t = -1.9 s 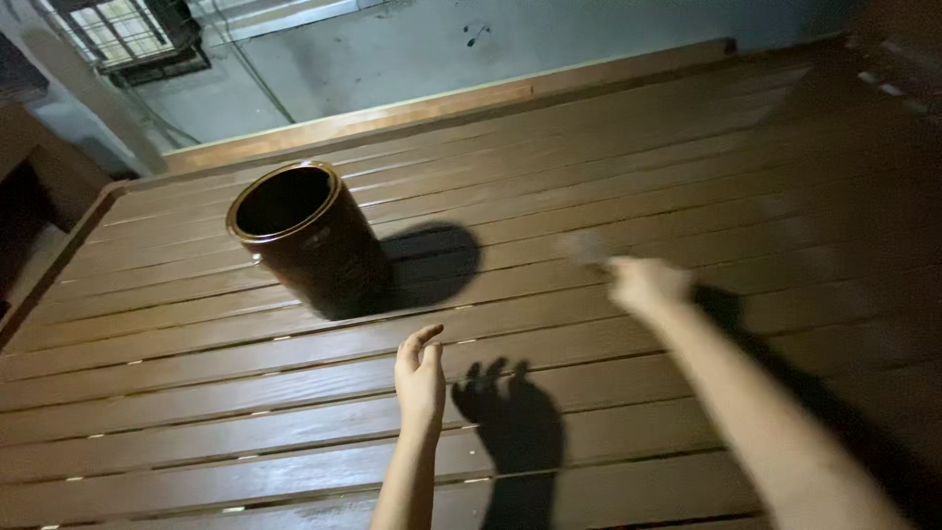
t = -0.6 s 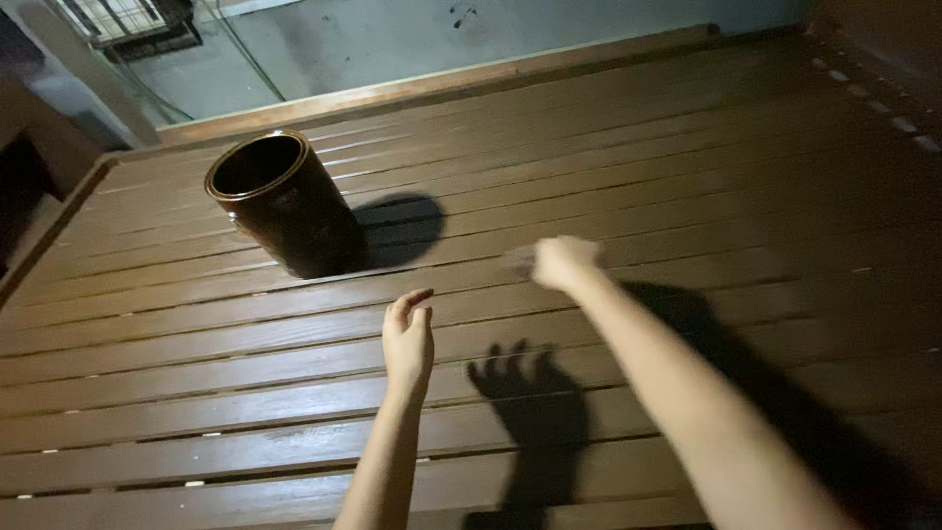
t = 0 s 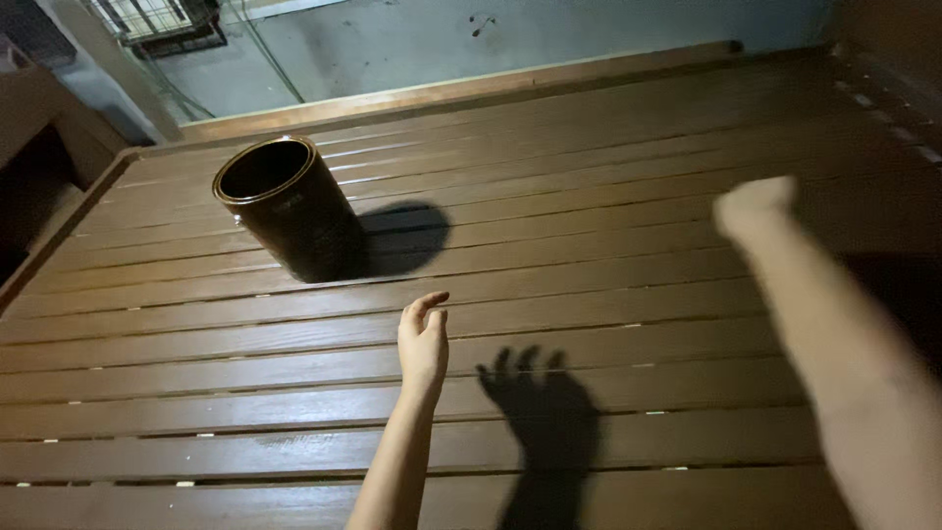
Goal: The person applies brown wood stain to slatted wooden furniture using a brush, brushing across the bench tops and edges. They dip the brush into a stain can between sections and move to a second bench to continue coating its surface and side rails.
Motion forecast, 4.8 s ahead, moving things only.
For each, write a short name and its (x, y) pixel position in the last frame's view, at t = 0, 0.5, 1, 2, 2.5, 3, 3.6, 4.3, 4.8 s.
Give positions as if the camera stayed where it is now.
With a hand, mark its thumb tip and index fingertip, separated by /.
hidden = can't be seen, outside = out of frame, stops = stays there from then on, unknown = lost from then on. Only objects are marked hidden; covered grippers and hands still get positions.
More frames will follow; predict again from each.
paintbrush with yellow and black handle: (537, 266) (562, 251) (624, 265) (753, 293) (718, 311) (574, 318) (762, 349) (546, 403) (640, 394)
left hand: (440, 312)/(444, 297) (438, 305)/(443, 290) (453, 305)/(455, 291) (464, 323)/(469, 306) (474, 343)/(479, 326) (411, 367)/(414, 351) (351, 384)/(358, 365) (363, 404)/(368, 384) (382, 428)/(384, 406)
right hand: (706, 225)/(732, 227) (571, 248)/(581, 229) (631, 236)/(646, 228) (747, 326)/(757, 330) (750, 344)/(748, 322) (565, 319)/(568, 347) (748, 380)/(770, 370) (579, 439)/(572, 414) (589, 452)/(596, 444)

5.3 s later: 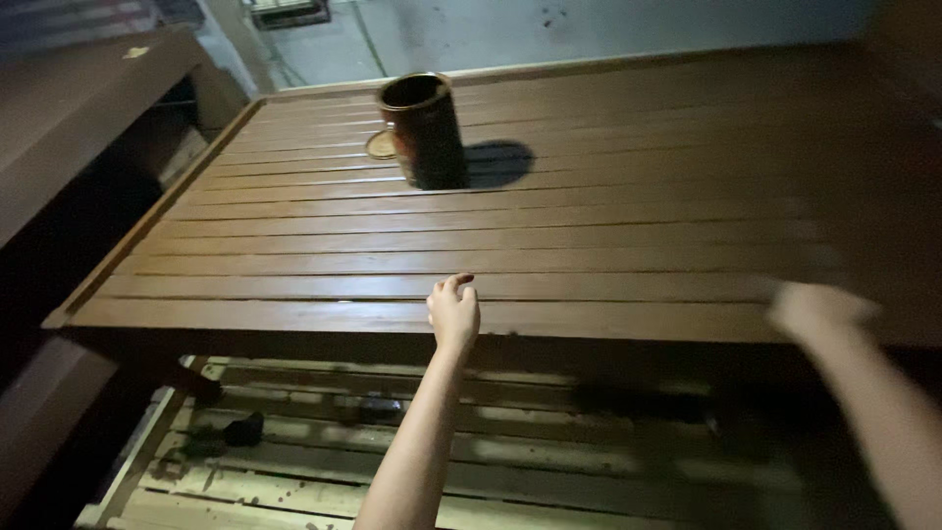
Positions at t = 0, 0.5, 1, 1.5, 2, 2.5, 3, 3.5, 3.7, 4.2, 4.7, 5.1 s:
paintbrush with yellow and black handle: (771, 290) (528, 273) (314, 258) (181, 191) (63, 196) (55, 209) (70, 201) (58, 189) (62, 194) (193, 176) (234, 154) (269, 151)
left hand: (468, 290)/(468, 279) (351, 302)/(354, 291) (145, 346)/(146, 332) (3, 349)/outside outside outside outside outside outside (92, 184)/(94, 170) (156, 149)/(160, 138) (193, 133)/(198, 123)
right hand: (782, 313)/(803, 315) (525, 307)/(539, 307) (316, 267)/(332, 260) (185, 213)/(187, 212) (67, 237)/(67, 208) (41, 233)/(55, 209) (61, 203)/(74, 196) (49, 188)/(66, 183) (52, 191)/(70, 185) (187, 165)/(200, 170) (231, 141)/(243, 146) (269, 142)/(279, 150)

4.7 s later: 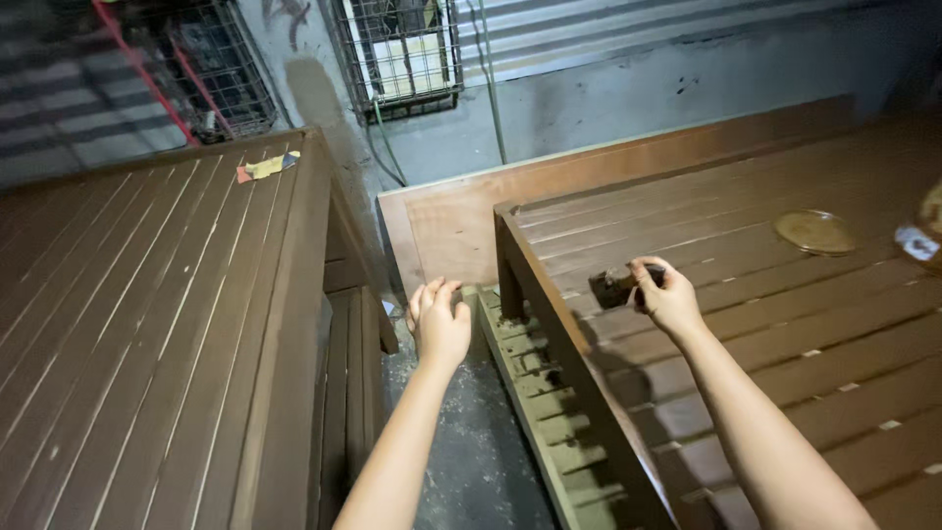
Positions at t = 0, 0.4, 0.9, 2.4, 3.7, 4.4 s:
paintbrush with yellow and black handle: (624, 284) (600, 269) (583, 266) (614, 238) (601, 236) (602, 293)
left hand: (460, 305)/(456, 287) (454, 268)/(453, 252) (476, 258)/(477, 246) (491, 244)/(493, 234) (486, 223)/(490, 213) (531, 209)/(537, 202)
right hand: (632, 266)/(629, 270) (605, 257)/(623, 265) (593, 248)/(605, 249) (613, 221)/(622, 220) (598, 221)/(605, 220) (618, 292)/(622, 291)

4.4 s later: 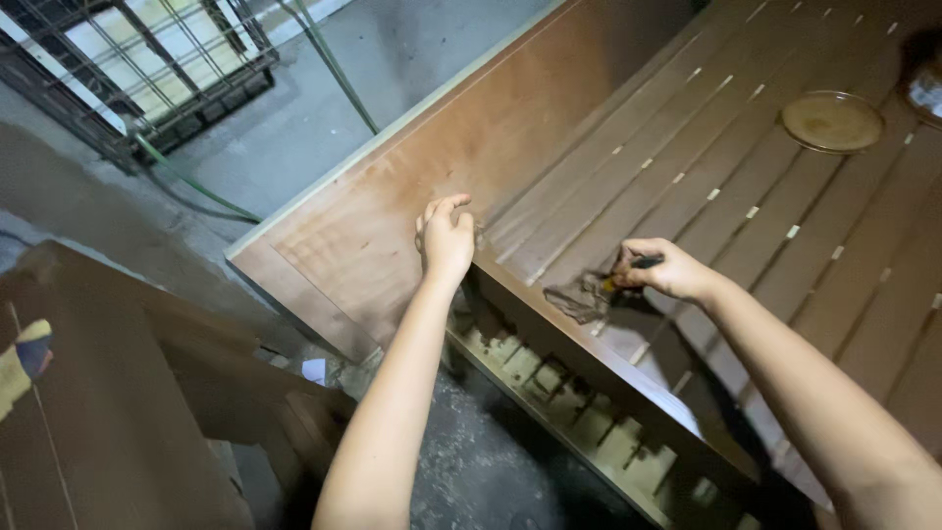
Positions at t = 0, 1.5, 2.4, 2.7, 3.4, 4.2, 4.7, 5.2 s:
paintbrush with yellow and black handle: (601, 287) (504, 211) (841, 470) outside outside (607, 290) (529, 232) (509, 221)
left hand: (464, 216)/(466, 201) (384, 275)/(384, 261) (698, 275)/(703, 258) (833, 332)/(839, 312) (776, 325)/(780, 307) (431, 232)/(434, 221) (410, 236)/(412, 224) (409, 234)/(411, 223)
right hand: (622, 280)/(626, 276) (504, 200)/(502, 201) (859, 459)/(849, 444) outside outside (601, 260)/(599, 261) (550, 208)/(559, 213) (520, 205)/(534, 203)

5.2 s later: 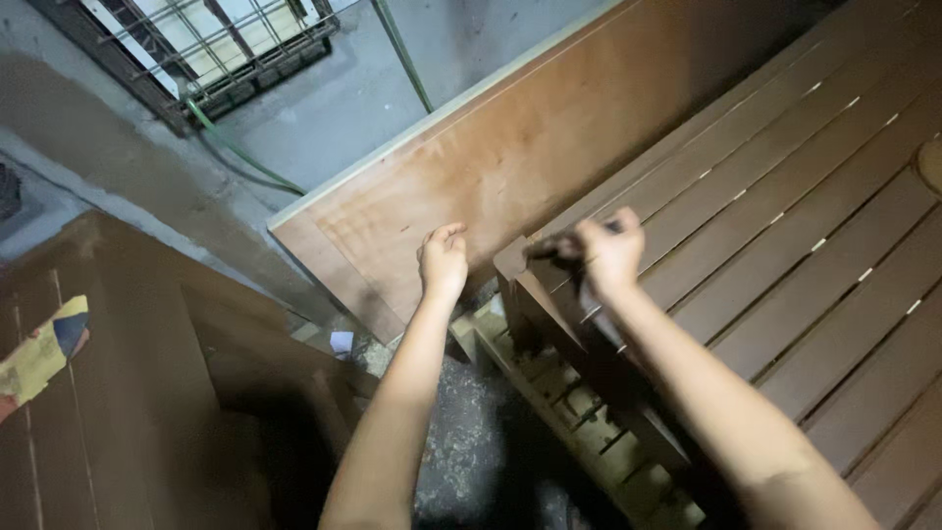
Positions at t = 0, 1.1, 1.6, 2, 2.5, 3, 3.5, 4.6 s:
paintbrush with yellow and black handle: (568, 246) (691, 227) (734, 234) outside outside stops
left hand: (457, 240)/(460, 228) (568, 199)/(570, 184) (606, 170)/(615, 159) (694, 178)/(708, 168) (706, 200)/(720, 189) (762, 201)/(785, 181) (794, 247)/(831, 176) (841, 212)/(853, 111)
right hand: (583, 229)/(599, 229) (761, 224)/(738, 226) (818, 268)/(816, 266) outside outside outside outside outside

